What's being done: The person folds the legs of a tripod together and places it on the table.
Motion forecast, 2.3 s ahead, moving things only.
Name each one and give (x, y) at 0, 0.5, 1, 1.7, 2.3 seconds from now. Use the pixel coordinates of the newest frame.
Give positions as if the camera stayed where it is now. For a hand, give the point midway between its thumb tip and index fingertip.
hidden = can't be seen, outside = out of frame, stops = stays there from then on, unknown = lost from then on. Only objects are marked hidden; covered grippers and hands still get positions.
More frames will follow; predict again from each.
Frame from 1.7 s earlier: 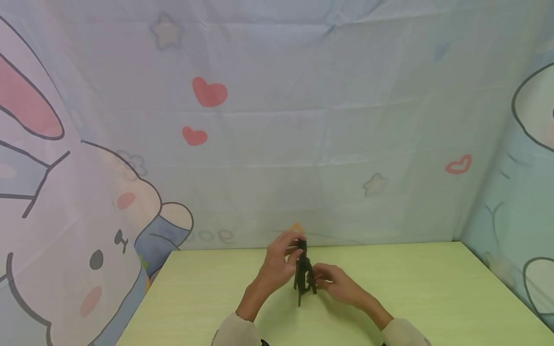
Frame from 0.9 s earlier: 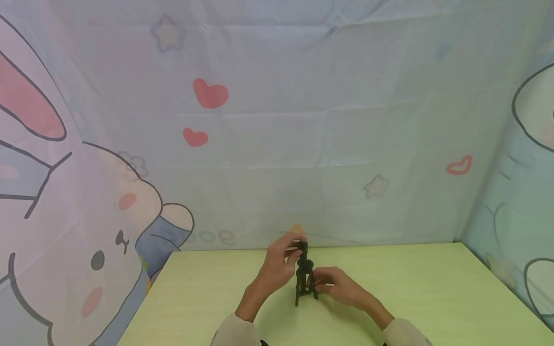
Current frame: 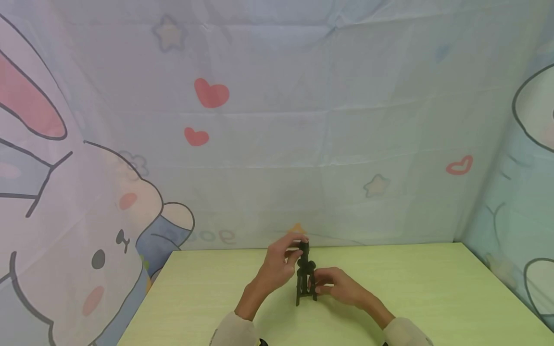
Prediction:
left hand: (302, 242) (303, 241) (303, 241) (290, 243) (277, 251)
right hand: (307, 280) (302, 281) (299, 282) (308, 279) (319, 271)

